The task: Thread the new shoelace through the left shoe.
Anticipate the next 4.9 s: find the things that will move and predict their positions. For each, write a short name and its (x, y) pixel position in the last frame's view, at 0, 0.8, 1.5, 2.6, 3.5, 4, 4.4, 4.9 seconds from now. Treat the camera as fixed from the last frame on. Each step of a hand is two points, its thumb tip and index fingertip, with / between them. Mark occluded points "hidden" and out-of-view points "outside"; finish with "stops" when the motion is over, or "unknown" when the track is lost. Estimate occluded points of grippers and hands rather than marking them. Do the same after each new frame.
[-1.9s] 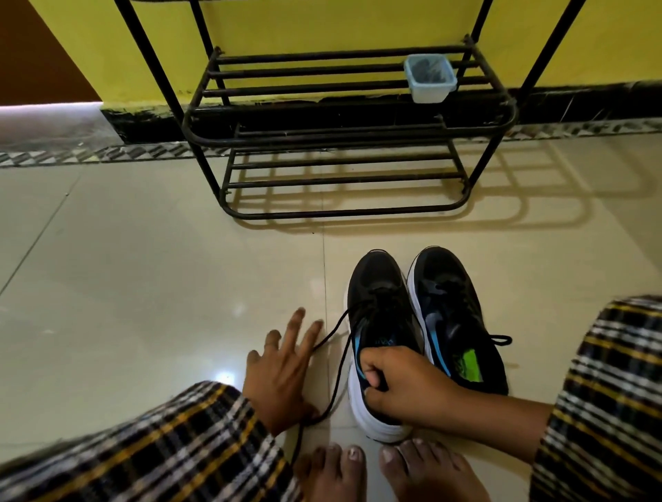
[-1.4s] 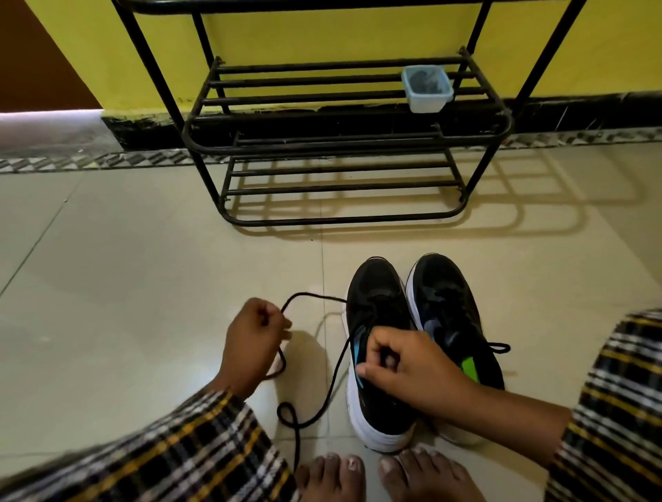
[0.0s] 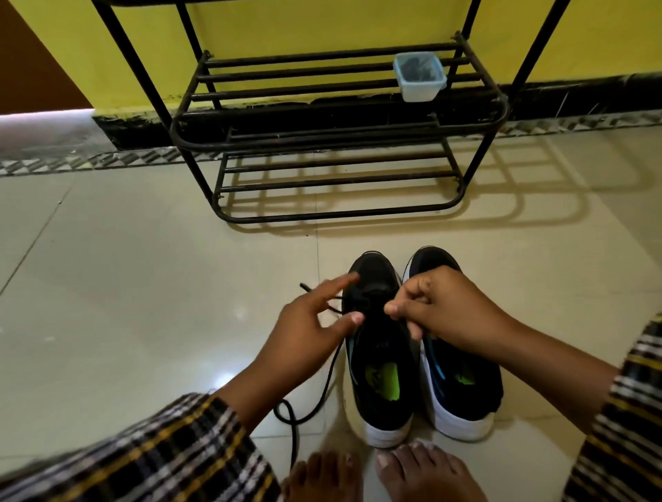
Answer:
black sneaker with white sole: (378, 347) (378, 347) (377, 347) (366, 351) (362, 350) stops
black shoelace: (333, 352) (337, 348) (335, 358) (335, 363) (334, 359) (361, 333) (353, 323) (370, 321)
left hand: (364, 312)/(364, 272) (351, 299)/(359, 299) (361, 318)/(366, 326) (358, 331)/(364, 336) (358, 327)/(361, 330) (365, 332)/(365, 329) (361, 359)/(333, 331) (361, 358)/(322, 310)
right hand: (382, 302)/(395, 321) (382, 312)/(406, 322) (381, 350)/(419, 356) (373, 363)/(404, 370) (357, 361)/(384, 367) (369, 323)/(370, 328) (372, 313)/(372, 322) (400, 289)/(397, 290)

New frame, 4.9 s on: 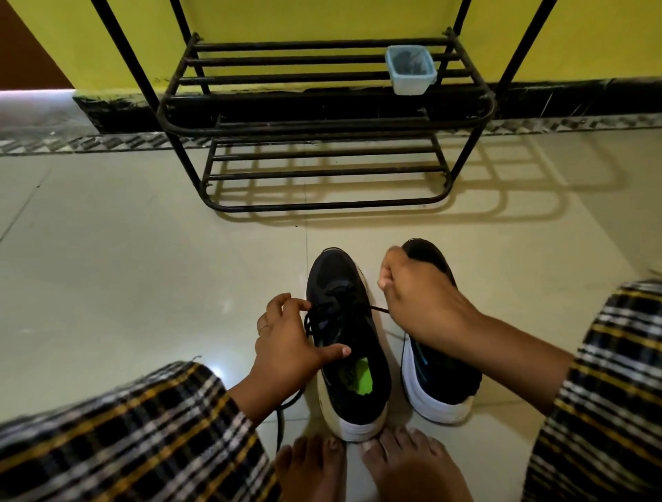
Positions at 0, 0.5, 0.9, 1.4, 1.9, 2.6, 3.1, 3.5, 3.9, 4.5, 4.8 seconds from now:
black shoelace: (357, 308) (374, 255) (383, 236) (380, 237) (378, 241) (352, 303) (351, 315) stops
left hand: (348, 345)/(310, 299) (349, 350)/(322, 292) (337, 351)/(327, 299) (337, 349)/(328, 300) (340, 346)/(329, 291) (326, 323)/(340, 322) (337, 329)/(347, 319) (342, 330)/(358, 322) (339, 330)/(357, 325) (341, 330)/(358, 326) (345, 331)/(360, 325)
right hand: (387, 278)/(384, 279) (406, 204)/(411, 217) (431, 177)/(431, 182) (428, 177)/(426, 187) (402, 191)/(405, 205) (364, 294)/(357, 286) (355, 313)/(359, 325) (360, 327)/(369, 335) (357, 323)/(364, 336) (356, 319)/(366, 334) (360, 316)/(358, 332)

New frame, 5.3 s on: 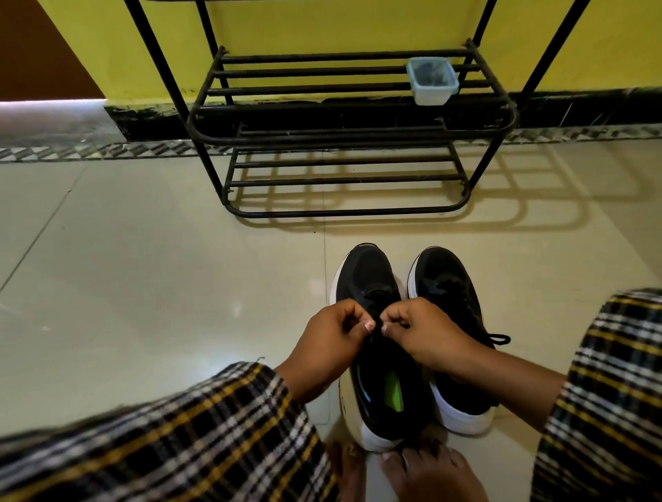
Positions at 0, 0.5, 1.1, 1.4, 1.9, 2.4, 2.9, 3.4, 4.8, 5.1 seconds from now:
black shoelace: (376, 323) (352, 322) (326, 323) (331, 338) (329, 327) (325, 340) (327, 360) (310, 340) (338, 317) (341, 317)
left hand: (370, 319)/(371, 329) (350, 313)/(354, 327) (293, 238)/(304, 246) (342, 315)/(337, 319) (324, 275)/(339, 289) (322, 275)/(329, 283) (296, 396)/(294, 361) (281, 340)/(276, 340) (305, 293)/(313, 305) (306, 302)/(311, 312)
right hand: (378, 324)/(385, 337) (374, 342)/(368, 326) (360, 404)/(377, 392) (358, 402)/(376, 394) (357, 403)/(373, 395) (355, 396)/(372, 391) (356, 396)/(374, 392) (356, 397)/(365, 390) (411, 286)/(402, 290) (415, 280)/(410, 284)

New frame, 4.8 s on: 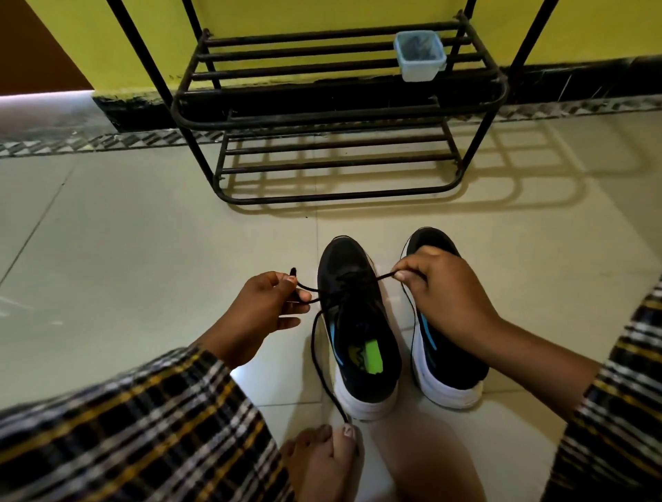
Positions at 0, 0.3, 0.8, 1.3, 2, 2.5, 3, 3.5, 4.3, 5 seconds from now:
black shoelace: (326, 297) (329, 297) (352, 285) (327, 321) (345, 310) (346, 313) (353, 313) (359, 303) (353, 297) (359, 293)
left hand: (293, 275)/(301, 286) (295, 284)/(299, 294) (348, 282)/(356, 293) (333, 296)/(344, 295) (341, 311)/(346, 312) (342, 316)/(342, 331) (348, 307)/(346, 326) (352, 319)/(352, 319) (324, 264)/(329, 266) (334, 281)/(345, 283)
right hand: (397, 265)/(390, 270) (401, 259)/(397, 263) (360, 278)/(368, 282) (367, 318)/(391, 326) (359, 334)/(391, 340) (351, 342)/(386, 346) (353, 316)/(363, 318) (367, 298)/(370, 310) (397, 268)/(391, 274) (413, 283)/(412, 282)

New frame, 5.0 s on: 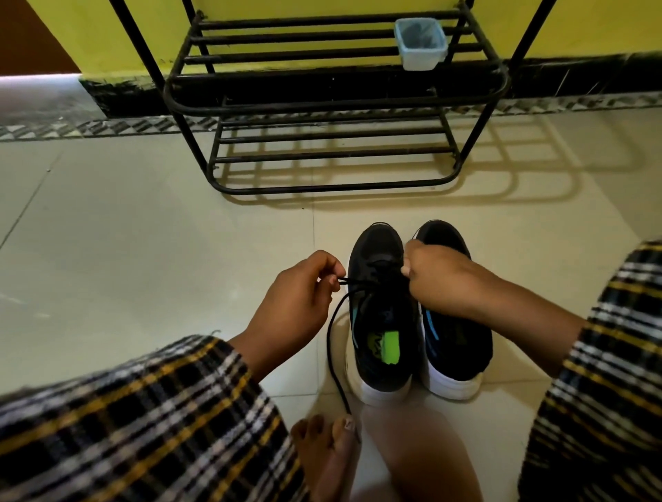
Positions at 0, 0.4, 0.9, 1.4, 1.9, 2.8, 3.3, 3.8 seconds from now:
black sneaker with white sole: (380, 313) (380, 313) (381, 314) (380, 314) (390, 307) (373, 316) (366, 319) (358, 324)
black shoelace: (357, 285) (361, 284) (401, 234) (404, 232) (418, 255) (374, 290) (357, 301) (356, 311)
left hand: (332, 272)/(343, 274) (346, 277)/(350, 271) (370, 330)/(362, 297) (373, 321)/(363, 288) (365, 295)/(363, 297) (344, 319)/(355, 316) (342, 322)/(352, 311) (352, 321)/(353, 317)
right hand: (412, 275)/(410, 274) (402, 266)/(402, 274) (415, 161)/(413, 182) (424, 157)/(423, 175) (421, 215)/(424, 223) (385, 289)/(384, 289) (362, 306)/(360, 298) (358, 308)/(363, 312)

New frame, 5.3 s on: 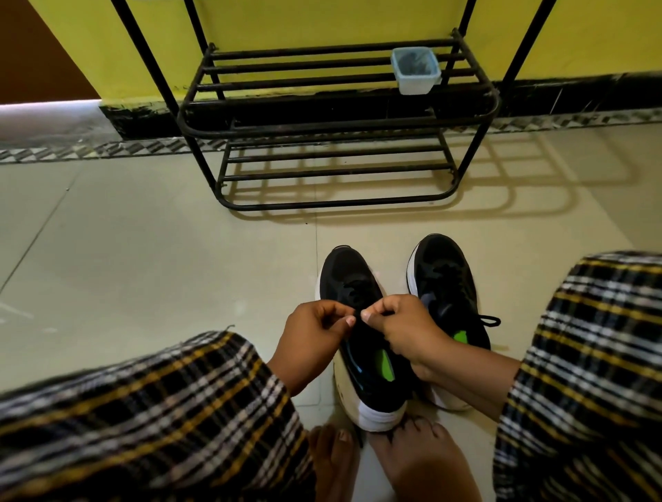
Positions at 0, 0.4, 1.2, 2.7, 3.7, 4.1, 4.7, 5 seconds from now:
black shoelace: (358, 313) (350, 310) (326, 320) (329, 331) (328, 309) (322, 325) (335, 309) (365, 301)
left hand: (350, 316)/(356, 315) (343, 304)/(345, 316) (317, 324)/(310, 327) (324, 314)/(322, 313) (291, 248)/(287, 262) (304, 277)/(306, 275) (352, 322)/(343, 305) (365, 325)/(364, 278)
right hand: (360, 309)/(362, 318) (358, 313)/(352, 315) (348, 384)/(347, 382) (349, 381)/(341, 373) (354, 305)/(366, 317) (368, 328)/(370, 332) (372, 349)/(382, 358) (375, 311)/(373, 306)

